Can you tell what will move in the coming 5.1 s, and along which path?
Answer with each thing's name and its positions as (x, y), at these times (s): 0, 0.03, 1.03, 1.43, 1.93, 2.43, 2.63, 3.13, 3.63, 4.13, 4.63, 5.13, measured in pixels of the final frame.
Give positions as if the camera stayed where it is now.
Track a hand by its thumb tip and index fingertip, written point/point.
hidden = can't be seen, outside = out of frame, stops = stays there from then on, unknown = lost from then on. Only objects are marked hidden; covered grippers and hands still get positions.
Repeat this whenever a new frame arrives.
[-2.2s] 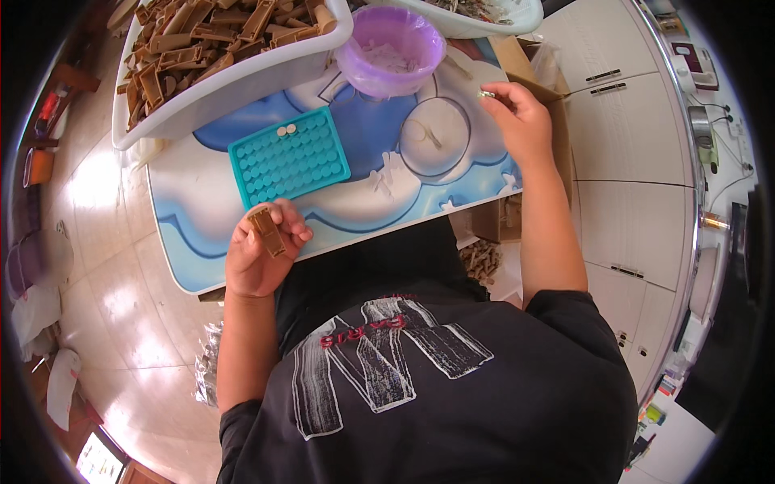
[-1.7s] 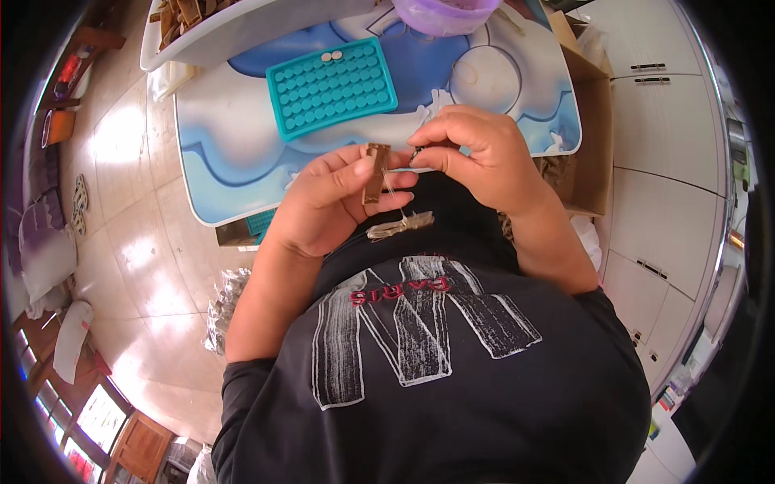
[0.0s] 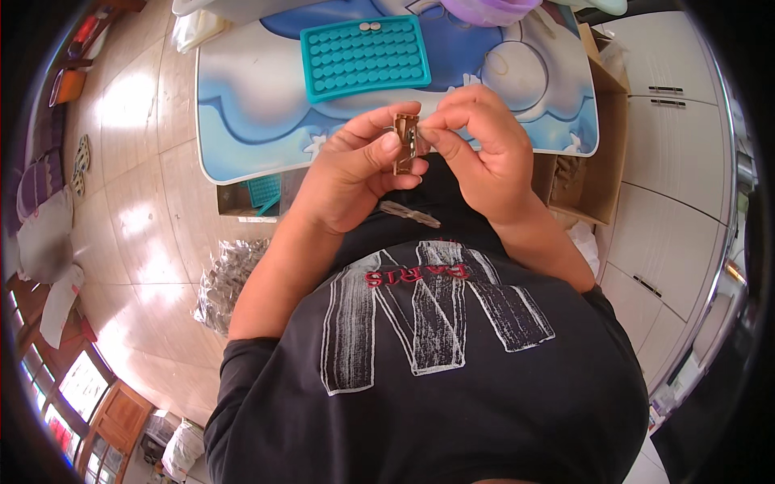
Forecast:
brown plastic casing half: (404, 143) (405, 143) (403, 153) (388, 133) (372, 120) (366, 124) (370, 132) (363, 123) (361, 121) (356, 113) stops
wire light bundle with metal contact: (409, 214) (407, 212) (414, 210) (412, 183) (403, 183) (394, 184) (391, 184) (384, 182) (382, 177) (369, 164) stops
silver button battery: (375, 25) (375, 25) (375, 25) (375, 25) (375, 25) (375, 25) (375, 25) (375, 25) (375, 25) (373, 30) (350, 97) (348, 95)
silver button battery: (364, 27) (364, 27) (364, 27) (364, 27) (364, 27) (364, 27) (364, 27) (364, 27) (364, 27) (364, 27) (364, 27) (346, 78)
left hand: (386, 135)/(409, 107) (388, 135)/(410, 107) (393, 130)/(412, 117) (374, 114)/(392, 106) (354, 106)/(366, 94) (356, 113)/(368, 103) (354, 114)/(367, 100) (348, 109)/(363, 99) (346, 105)/(361, 94) (338, 96)/(357, 88) stops
right hand: (427, 139)/(438, 132) (426, 135)/(437, 128) (419, 130)/(427, 130) (404, 146)/(429, 109) (409, 151)/(416, 124) (391, 163)/(381, 147) (392, 146)/(383, 130) (380, 145)/(379, 122) (381, 134)/(377, 120) (382, 41)/(383, 32) (376, 60)/(375, 48) (366, 74)/(367, 65)

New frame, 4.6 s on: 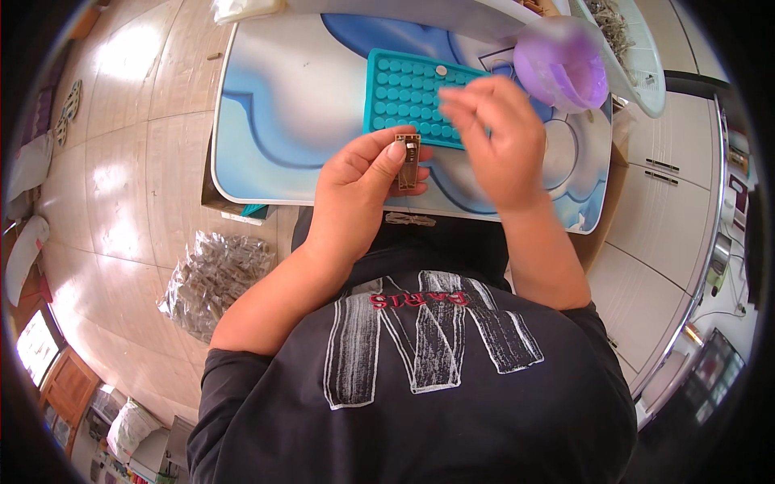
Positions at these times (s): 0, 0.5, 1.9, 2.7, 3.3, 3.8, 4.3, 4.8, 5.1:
brown plastic casing half: (408, 161) (409, 159) (405, 178) (409, 176) (428, 168) (426, 167) (427, 170) (417, 167) (412, 180)
wire light bundle with metal contact: (411, 219) (411, 219) (407, 232) (408, 228) (430, 224) (427, 220) (426, 223) (415, 218) (416, 221)
teal battery tray: (421, 99) (421, 99) (436, 49) (174, 78) hidden hidden hidden hidden hidden
silver button battery: (412, 145) (411, 144) (407, 165) (411, 164) (433, 154) (431, 153) (432, 156) hidden hidden
silver button battery: (441, 70) (418, 126) (407, 171) (410, 171) (432, 160) (430, 159) (432, 161) hidden hidden
silver button battery: hidden hidden hidden hidden (479, 132) (452, 152) (437, 153) hidden hidden
left hand: (399, 140)/(413, 132) (396, 139)/(414, 127) (395, 161)/(414, 148) (401, 160)/(422, 148) (418, 147)/(433, 139) (419, 147)/(431, 138) (421, 150)/(433, 143) (418, 150)/(425, 140) (411, 160)/(422, 155)
right hand: (447, 112)/(451, 100) (435, 125)/(441, 117) (490, 98)/(502, 97) (171, 59)/(161, 51) (489, 132)/(491, 120) (459, 152)/(473, 148) (441, 157)/(455, 151) (441, 166)/(439, 152) (503, 114)/(513, 86)

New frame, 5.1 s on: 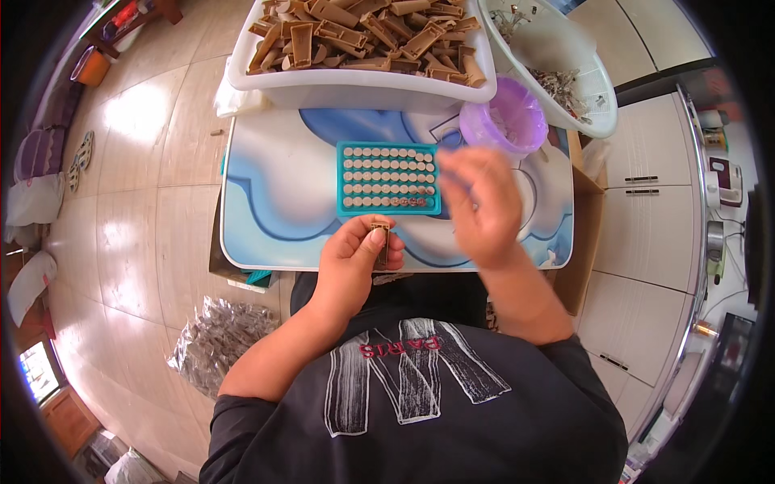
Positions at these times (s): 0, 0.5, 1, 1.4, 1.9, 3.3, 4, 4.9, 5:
brown plastic casing half: (380, 244) (381, 238) (394, 250) (405, 252) (415, 254) (447, 264) (435, 262) (421, 256) (421, 256)
wire light bundle with metal contact: (387, 278) (397, 277) (412, 294) (417, 302) (420, 299) hidden (415, 311) (405, 304) (405, 306)
brown plastic casing cover: hidden hidden (506, 220) (506, 218) (424, 254) (449, 260) (438, 260) (423, 256) (423, 256)
left hand: (377, 229)/(388, 223) (376, 222)/(387, 214) (395, 230)/(403, 218) (403, 229)/(415, 220) (394, 219)/(425, 224) (438, 275)/(432, 261) (432, 272)/(438, 242) (415, 244)/(425, 232) (415, 244)/(425, 231)
right hand: (439, 179)/(438, 156) (434, 47)/(431, 38) (509, 216)/(513, 196) (501, 232)/(515, 200) (422, 280)/(431, 235) (461, 264)/(456, 242) (460, 252)/(481, 210) (463, 236)/(463, 224) (463, 235)/(464, 223)

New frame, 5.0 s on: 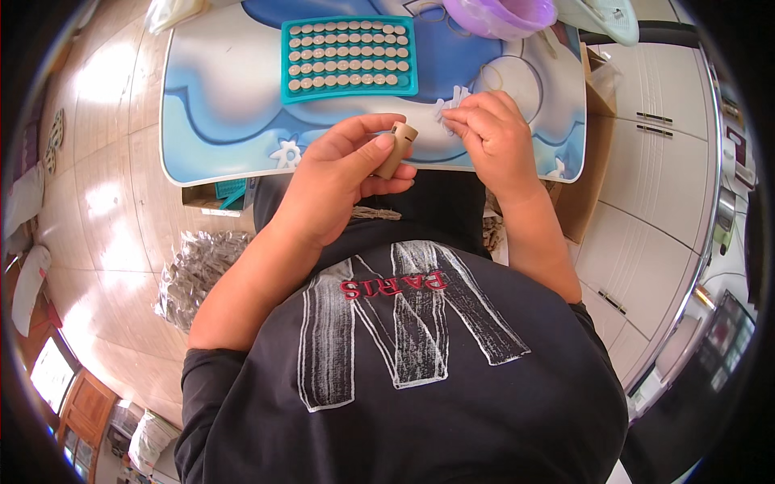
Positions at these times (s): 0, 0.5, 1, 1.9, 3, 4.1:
brown plastic casing half: (395, 150) (396, 149) (391, 149) (381, 137) (385, 140) (593, 184)
wire light bundle with metal contact: (375, 214) (376, 212) (375, 208) (377, 197) (383, 190) (529, 202)
brown plastic casing cover: (397, 150) (400, 147) (395, 147) (384, 137) (387, 140) (593, 182)
small translucent plastic tab: hidden (440, 106) (430, 102) (404, 125) (398, 123) hidden
left hand: (384, 132)/(400, 120) (387, 131)/(403, 122) (380, 123)/(401, 119) (364, 113)/(393, 115) (371, 110)/(403, 116) (382, 27)/(373, 6)
right hand: (451, 128)/(452, 114) (444, 114)/(456, 97) (440, 108)/(443, 92) (420, 124)/(429, 118) (404, 128)/(410, 124) (619, 197)/(597, 166)

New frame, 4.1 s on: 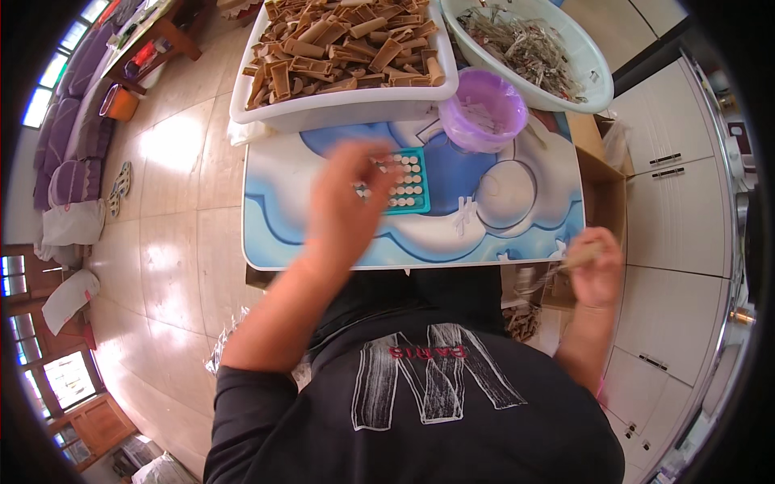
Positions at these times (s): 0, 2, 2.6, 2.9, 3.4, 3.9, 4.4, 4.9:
brown plastic casing half: hidden hidden hidden hidden (364, 282) (387, 275) (393, 279) (371, 261)
wire light bundle with metal contact: hidden (404, 300) (398, 309) (389, 313) (391, 316) (378, 325) (370, 319) (378, 299)
left hand: (391, 171)/(384, 154) (396, 257)/(406, 255) (399, 266)/(413, 258) (398, 271)/(411, 263) (363, 251)/(381, 245) (369, 248)/(396, 239) (381, 257)/(400, 246) (360, 246)/(371, 232)
right hand: (605, 260)/(586, 238) (420, 267)/(420, 260) (419, 269)/(417, 263) (417, 276)/(415, 266) (420, 265)/(423, 261) (396, 263)/(397, 263) (401, 260)/(403, 257) (382, 272)/(399, 240)

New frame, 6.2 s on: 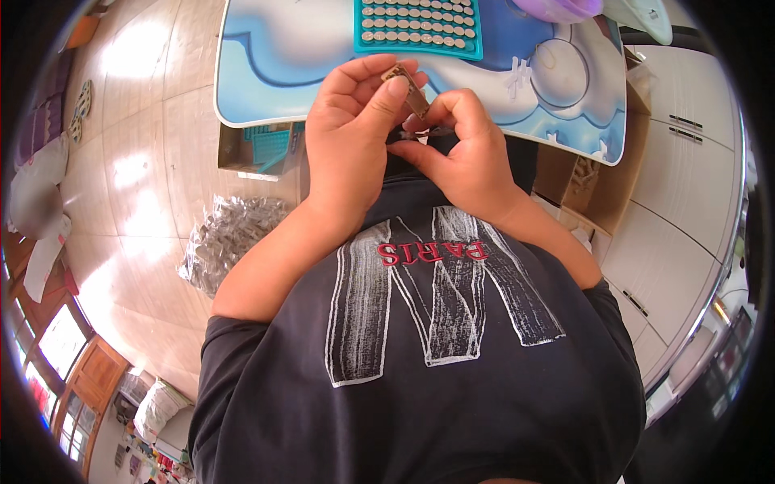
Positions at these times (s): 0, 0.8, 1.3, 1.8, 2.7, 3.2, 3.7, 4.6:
brown plastic casing half: (407, 91) (416, 96) (406, 86) (406, 96) (408, 108) (418, 119) (414, 93) (415, 86)
wire light bundle with metal contact: (406, 136) (408, 161) (399, 141) (422, 136) (421, 143) (431, 155) (417, 128) (426, 121)
silver button battery: hidden hidden hidden (459, 44) (459, 44) (459, 44) (452, 45) (416, 72)
left hand: (393, 76)/(390, 60) (397, 83)/(402, 57) (391, 75)/(385, 56) (387, 78)/(392, 65) (394, 85)/(403, 76) (416, 102)/(424, 88) (401, 74)/(413, 67) (401, 69)/(408, 64)
right hand: (399, 146)/(432, 118) (423, 136)/(425, 128) (404, 146)/(423, 135) (435, 130)/(444, 118) (420, 136)/(417, 114) (438, 105)/(443, 96) (471, 52)/(469, 37) (459, 50)/(460, 38)

